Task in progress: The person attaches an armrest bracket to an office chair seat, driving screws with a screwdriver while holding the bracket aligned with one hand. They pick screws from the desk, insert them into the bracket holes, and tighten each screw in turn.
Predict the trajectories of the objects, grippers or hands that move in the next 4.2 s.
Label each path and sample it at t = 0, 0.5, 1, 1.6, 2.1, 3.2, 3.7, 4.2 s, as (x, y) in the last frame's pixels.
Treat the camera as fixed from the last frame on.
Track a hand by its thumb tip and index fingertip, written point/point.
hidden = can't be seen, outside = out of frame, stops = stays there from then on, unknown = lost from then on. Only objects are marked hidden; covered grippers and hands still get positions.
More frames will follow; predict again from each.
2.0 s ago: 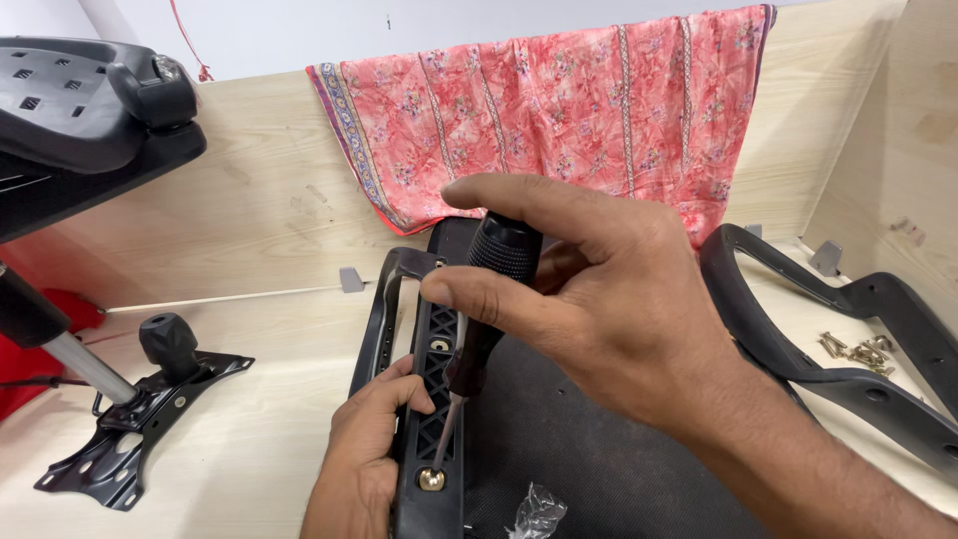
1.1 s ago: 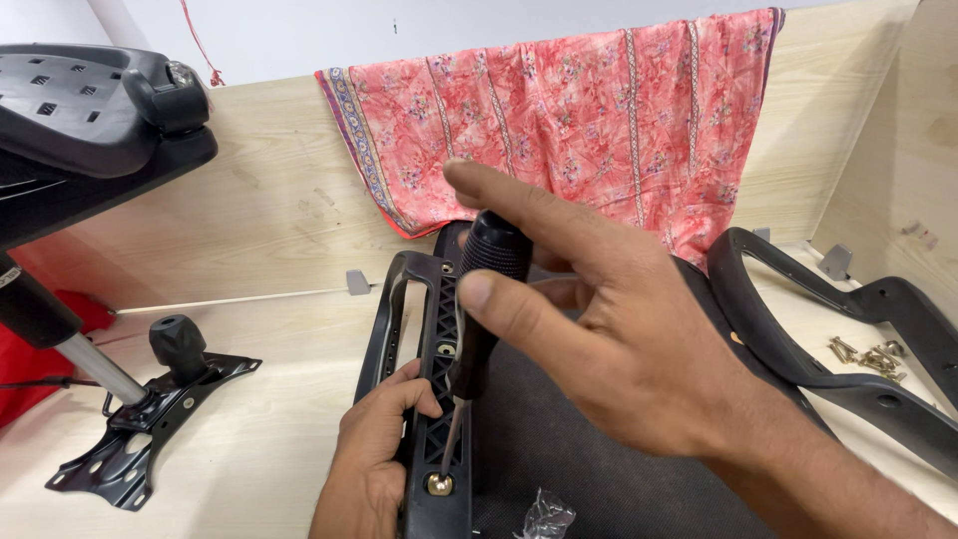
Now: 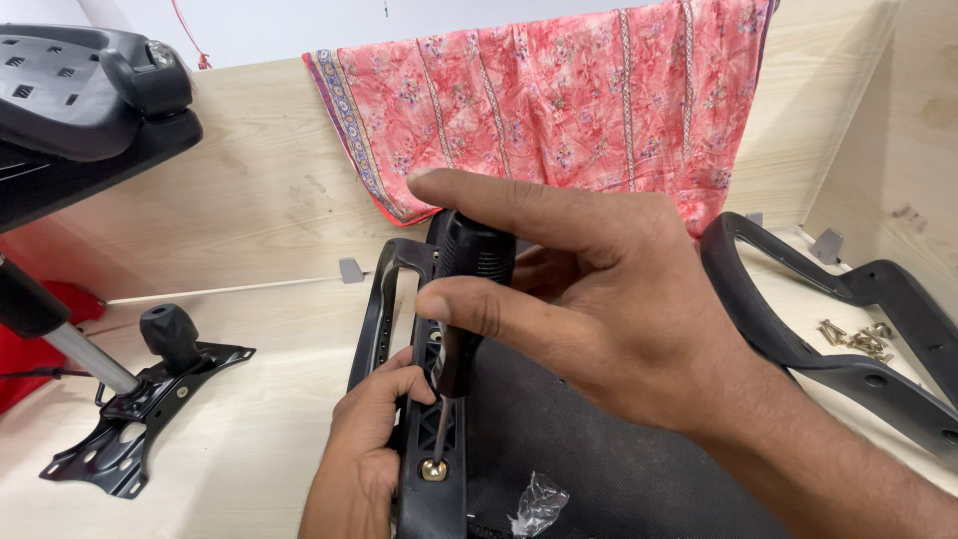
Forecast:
right hand: (439, 302)/(423, 178) (453, 294)/(440, 194) (447, 299)/(449, 187) (485, 279)/(459, 176) (500, 227)/(466, 146) (447, 298)/(422, 172) (479, 286)/(458, 182) (465, 298)/(465, 202)

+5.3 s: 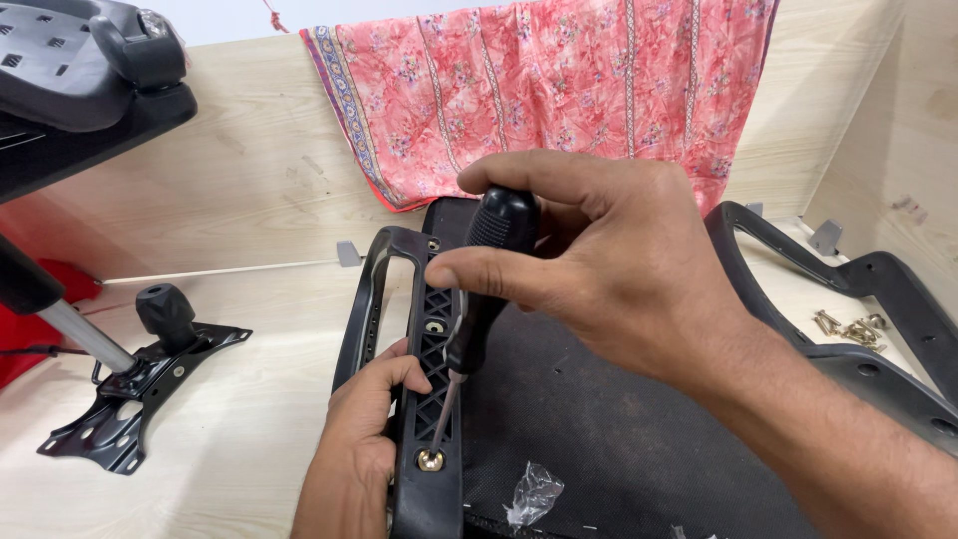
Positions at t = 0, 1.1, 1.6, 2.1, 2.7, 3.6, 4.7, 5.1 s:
black-handled screwdriver: (479, 314) (886, 398) hidden hidden hidden (542, 360) (535, 392) (537, 380)
black plastic armrest with lattice bracket: (419, 362) (392, 348) (393, 360) (384, 368) (387, 372) (398, 363) (407, 366) (411, 369)
brass screw: (430, 460) (405, 462) stops
brass screw: hidden hidden hidden hidden hidden (465, 297) (434, 328) (428, 333)
left hand: (422, 382)/(420, 341) (399, 344)/(391, 330) (400, 343)/(399, 333) (394, 351)/(389, 344) (404, 351)/(392, 351) (429, 358)/(387, 310) (434, 366)/(403, 304) (437, 368)/(409, 307)
right hand: (453, 277)/(472, 185) (780, 307)/(769, 320) (811, 335)/(809, 315) (773, 336)/(775, 332) (775, 273)/(773, 257) (464, 297)/(466, 285) (436, 316)/(441, 311) (428, 319)/(438, 310)

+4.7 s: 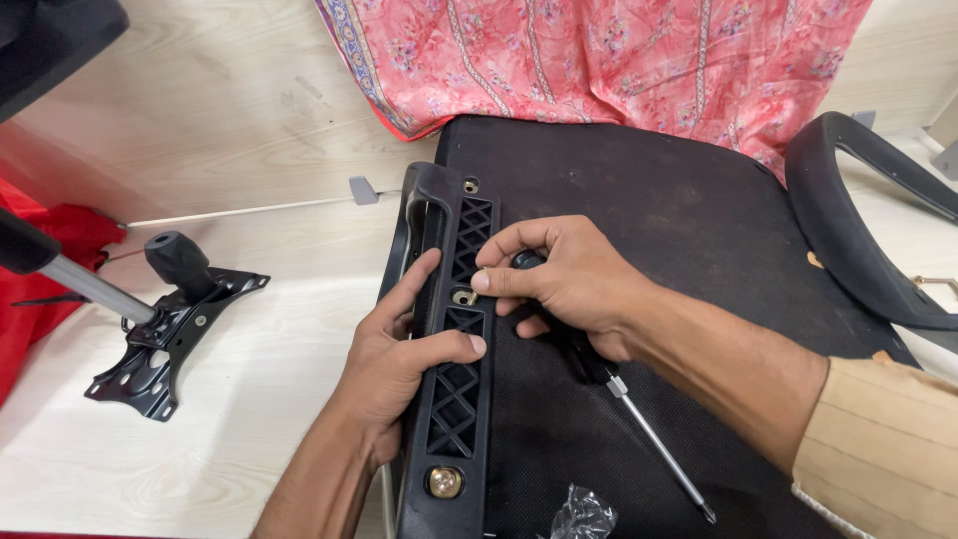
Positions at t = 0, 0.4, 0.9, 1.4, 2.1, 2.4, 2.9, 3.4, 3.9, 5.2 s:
black-handled screwdriver: (606, 371) (609, 357) hidden hidden hidden hidden (559, 191) (528, 164) (536, 150) (479, 160)
brass screw: (474, 293) (467, 300) (468, 297) hidden hidden hidden (465, 307) (465, 307) (465, 307) (464, 315)
left hand: (477, 346)/(435, 262) (480, 347)/(443, 266) (479, 343)/(442, 264) (477, 346)/(439, 265) (478, 353)/(446, 267) (475, 345)/(438, 271) (476, 352)/(440, 275) (475, 350)/(440, 277) stops
right hand: (476, 279)/(481, 271) (466, 285)/(478, 272) (480, 295)/(465, 283) (463, 302)/(482, 297) (453, 291)/(491, 288) (462, 304)/(492, 297) (579, 105)/(567, 7) (526, 31)/outside (550, 20)/outside (423, 49)/outside

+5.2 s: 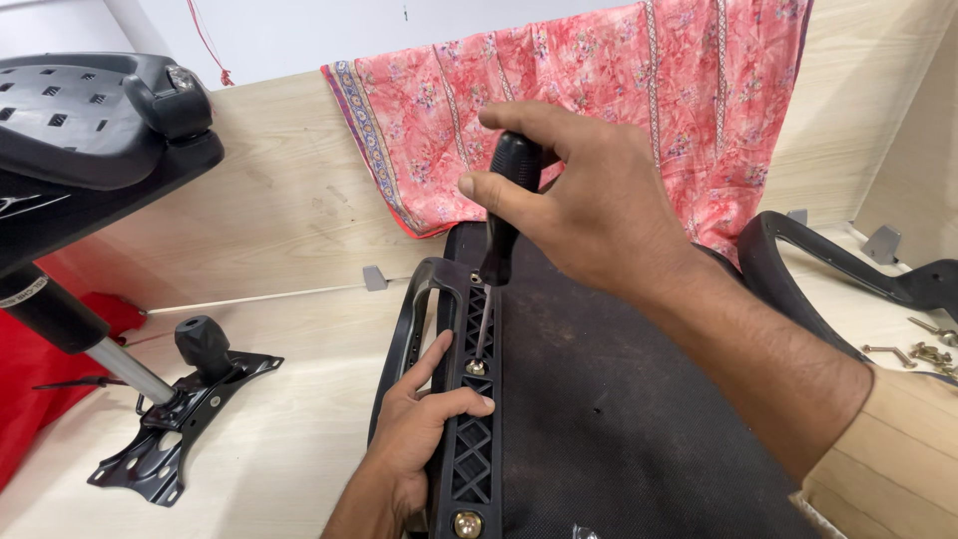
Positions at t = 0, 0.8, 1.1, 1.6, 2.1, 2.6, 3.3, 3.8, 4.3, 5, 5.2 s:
black-handled screwdriver: (500, 249) (489, 253) (486, 251) (477, 253) (483, 254) (489, 259) (494, 262) (505, 253) (508, 247) (507, 262) (500, 266)
left hand: (486, 404)/(452, 343) (484, 403)/(452, 349) (489, 398)/(456, 345) (489, 381)/(458, 350) (497, 376)/(465, 345) (494, 380)/(461, 346) (492, 412)/(417, 379) (486, 408)/(424, 376) (488, 407)/(431, 373) stops
right hand: (467, 180)/(480, 103) (480, 192)/(480, 101) (444, 194)/(448, 107) (456, 185)/(451, 106) (466, 164)/(446, 97) (453, 180)/(462, 123) (480, 168)/(480, 121) (508, 162)/(497, 118) (490, 177)/(499, 111) (475, 186)/(499, 115) (505, 174)/(494, 108)

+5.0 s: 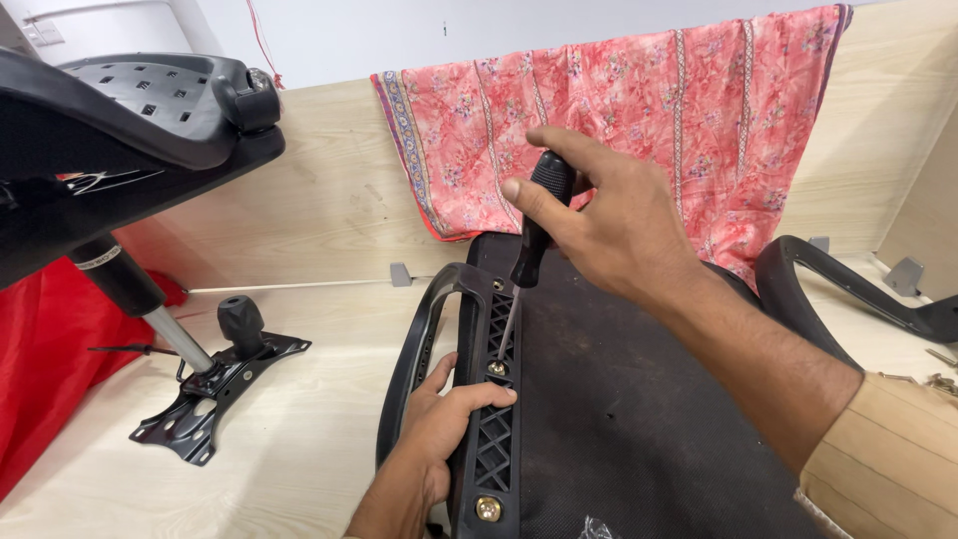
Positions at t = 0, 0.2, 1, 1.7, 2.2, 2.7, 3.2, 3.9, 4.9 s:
black-handled screwdriver: (530, 258) (524, 261) (521, 259) (515, 262) (501, 262) (516, 264) (525, 264) (509, 262) (517, 264)
right hand: (506, 188)/(531, 126) (535, 179)/(526, 120) (536, 186)/(530, 122) (513, 180)/(512, 122) (501, 172)/(475, 133) (511, 168)/(505, 135) (516, 187)/(536, 147) (501, 165)/(489, 103) (517, 166)/(523, 110)

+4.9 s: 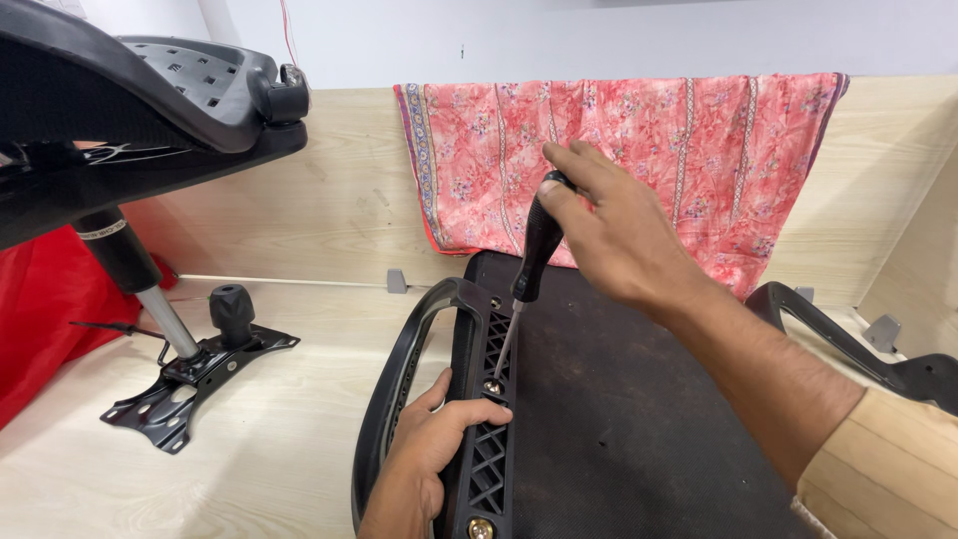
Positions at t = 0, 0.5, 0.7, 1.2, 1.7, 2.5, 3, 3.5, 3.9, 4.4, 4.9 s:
right hand: (542, 189)/(549, 139) (547, 186)/(541, 187) (551, 186)/(523, 158) (528, 198)/(529, 141) (521, 200)/(517, 137) (513, 224)/(541, 189) (505, 215)/(540, 198) (513, 227)/(516, 145) (521, 188)/(519, 177) (518, 206)/(547, 169) (520, 220)/(549, 190)

